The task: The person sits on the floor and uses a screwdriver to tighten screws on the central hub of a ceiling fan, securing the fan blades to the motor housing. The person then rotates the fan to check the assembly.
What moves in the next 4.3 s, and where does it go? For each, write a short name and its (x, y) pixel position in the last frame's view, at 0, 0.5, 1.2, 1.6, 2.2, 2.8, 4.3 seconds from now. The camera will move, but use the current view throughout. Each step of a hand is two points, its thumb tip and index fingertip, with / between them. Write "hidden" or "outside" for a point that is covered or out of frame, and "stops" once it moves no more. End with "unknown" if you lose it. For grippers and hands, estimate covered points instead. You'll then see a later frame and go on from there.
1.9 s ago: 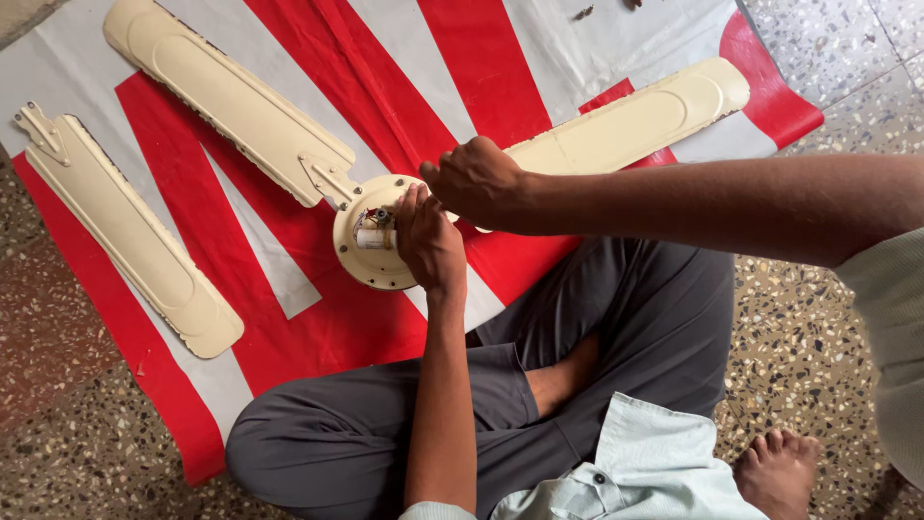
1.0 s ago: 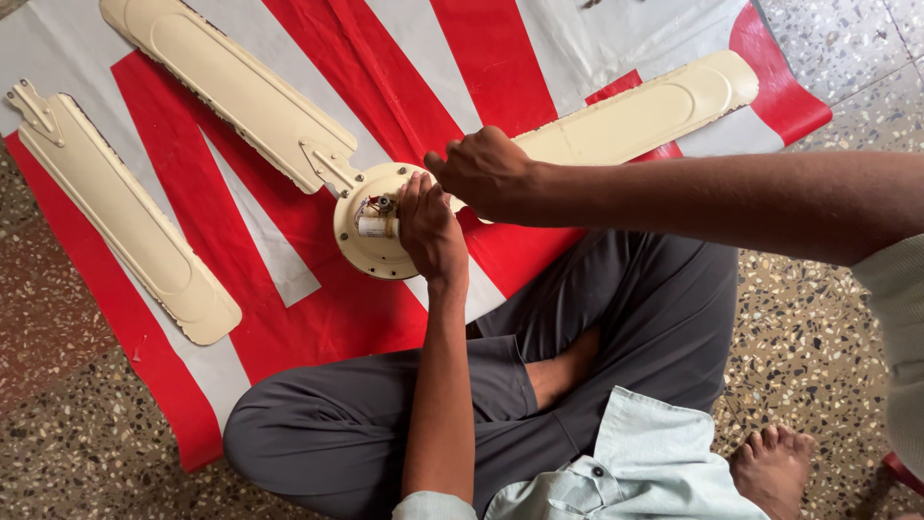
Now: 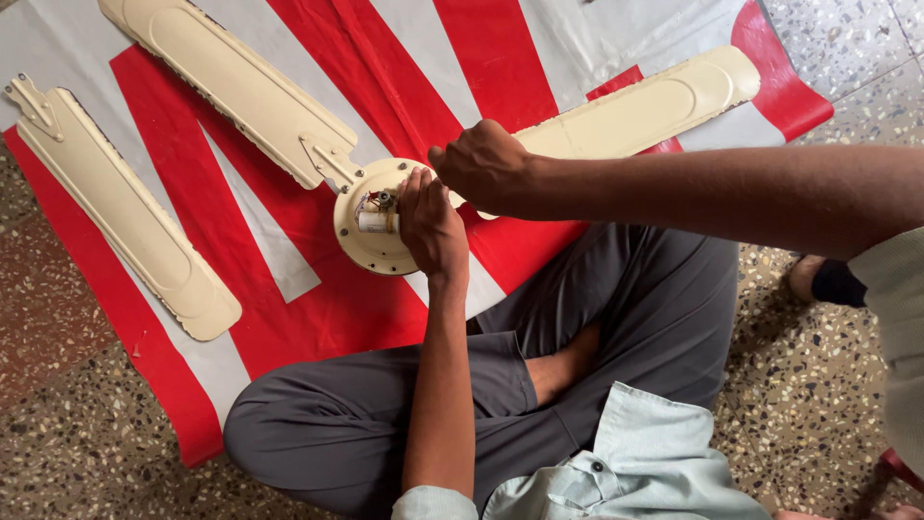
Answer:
right hand: (469, 182)/(465, 160) (465, 176)/(463, 159) (461, 179)/(445, 149) (456, 172)/(456, 153) (447, 185)/(463, 149) (462, 175)/(454, 153) (447, 180)/(461, 156)

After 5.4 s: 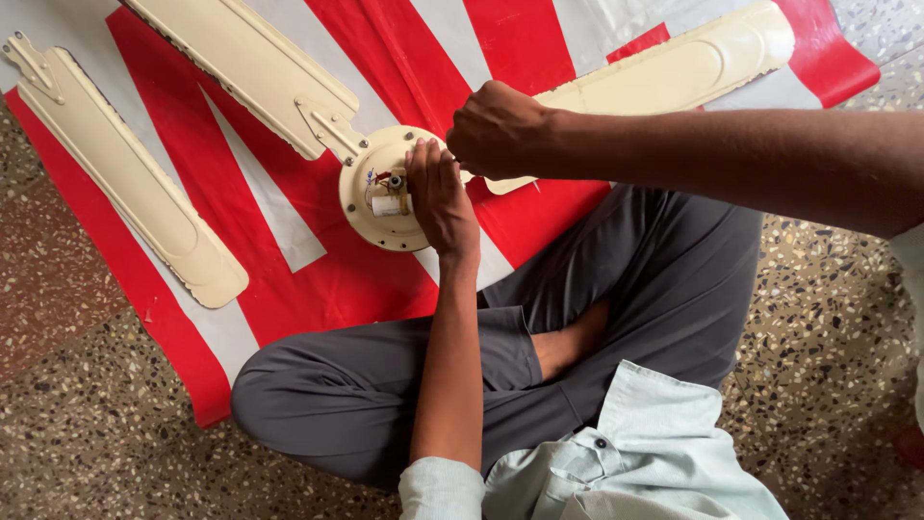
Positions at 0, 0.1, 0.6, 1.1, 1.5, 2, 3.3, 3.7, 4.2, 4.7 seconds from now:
right hand: (469, 167)/(502, 145) (491, 151)/(500, 147) (481, 156)/(505, 145) (489, 141)/(485, 150) (480, 140)/(481, 147) (484, 136)/(491, 137) (493, 140)/(474, 125) (496, 152)/(459, 128) (510, 147)/(507, 137) (476, 152)/(495, 139)

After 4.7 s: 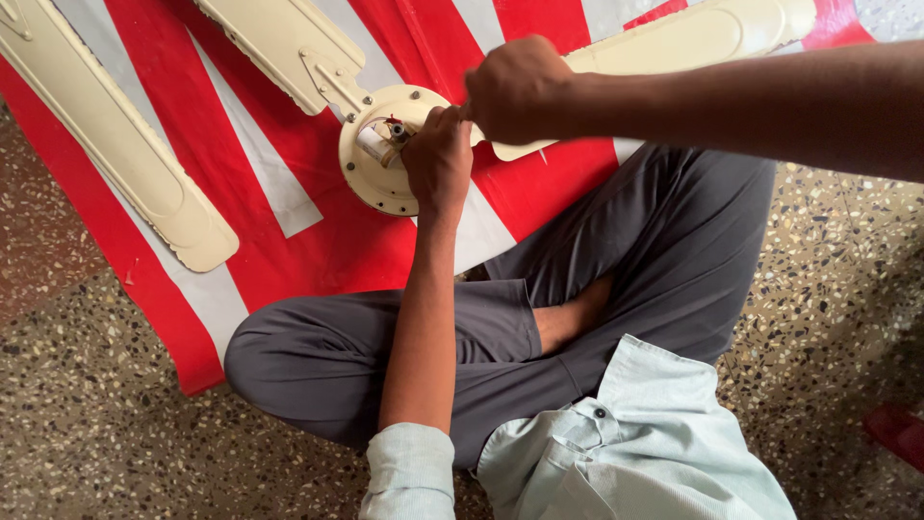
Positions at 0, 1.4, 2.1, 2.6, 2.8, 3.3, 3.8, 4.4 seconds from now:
right hand: (476, 117)/(495, 104) (471, 108)/(510, 101) (492, 109)/(482, 93) (500, 115)/(488, 101) (485, 129)/(502, 117) (514, 123)/(504, 107) (499, 103)/(496, 98) (495, 113)/(485, 101)

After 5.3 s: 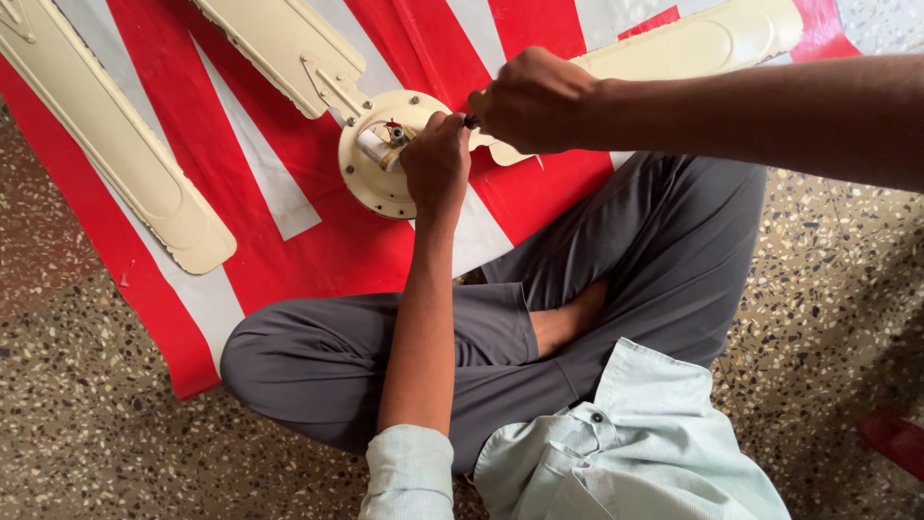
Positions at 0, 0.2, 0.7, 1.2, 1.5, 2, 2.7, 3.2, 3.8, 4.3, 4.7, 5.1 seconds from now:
right hand: (491, 126)/(503, 107) (473, 103)/(498, 140) (498, 121)/(484, 105) (484, 126)/(502, 114) (500, 122)/(476, 106) (479, 121)/(509, 138) (494, 133)/(500, 108) (473, 131)/(506, 126) (505, 131)/(493, 105) (477, 137)/(491, 92) (511, 114)/(498, 105) (482, 116)/(510, 123)

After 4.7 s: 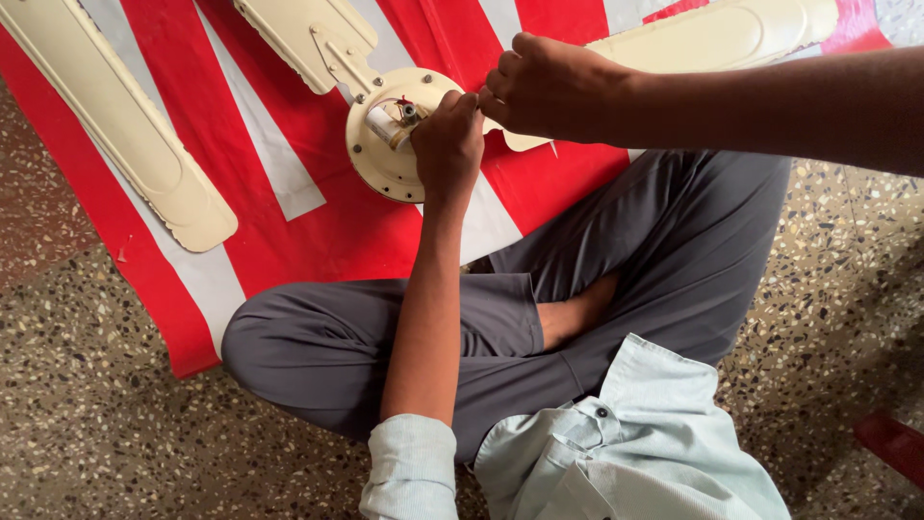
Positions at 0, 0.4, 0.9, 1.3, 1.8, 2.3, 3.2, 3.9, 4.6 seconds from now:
black-handled screwdriver: (481, 100) (494, 101) (484, 105) (488, 103) (493, 102) (504, 91) (494, 98) (498, 97) (483, 97)
right hand: (526, 94)/(513, 84) (495, 95)/(523, 103) (526, 97)/(506, 74) (490, 100)/(534, 117) (546, 86)/(501, 77) (506, 103)/(540, 87) (510, 98)/(553, 94) (510, 102)/(537, 70) (522, 86)/(501, 62)

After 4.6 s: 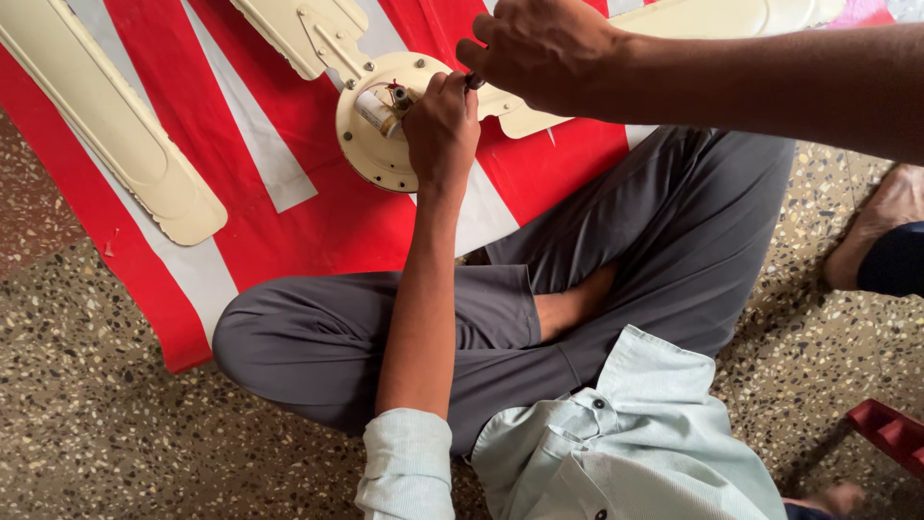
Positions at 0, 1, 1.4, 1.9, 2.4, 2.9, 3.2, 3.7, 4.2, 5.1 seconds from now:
right hand: (513, 68)/(491, 43) (517, 73)/(499, 56) (507, 73)/(492, 57) (497, 75)/(489, 56) (496, 85)/(500, 45) (486, 84)/(533, 58) (497, 79)/(530, 65) (513, 68)/(521, 61) (517, 81)/(495, 52) (499, 80)/(504, 61)

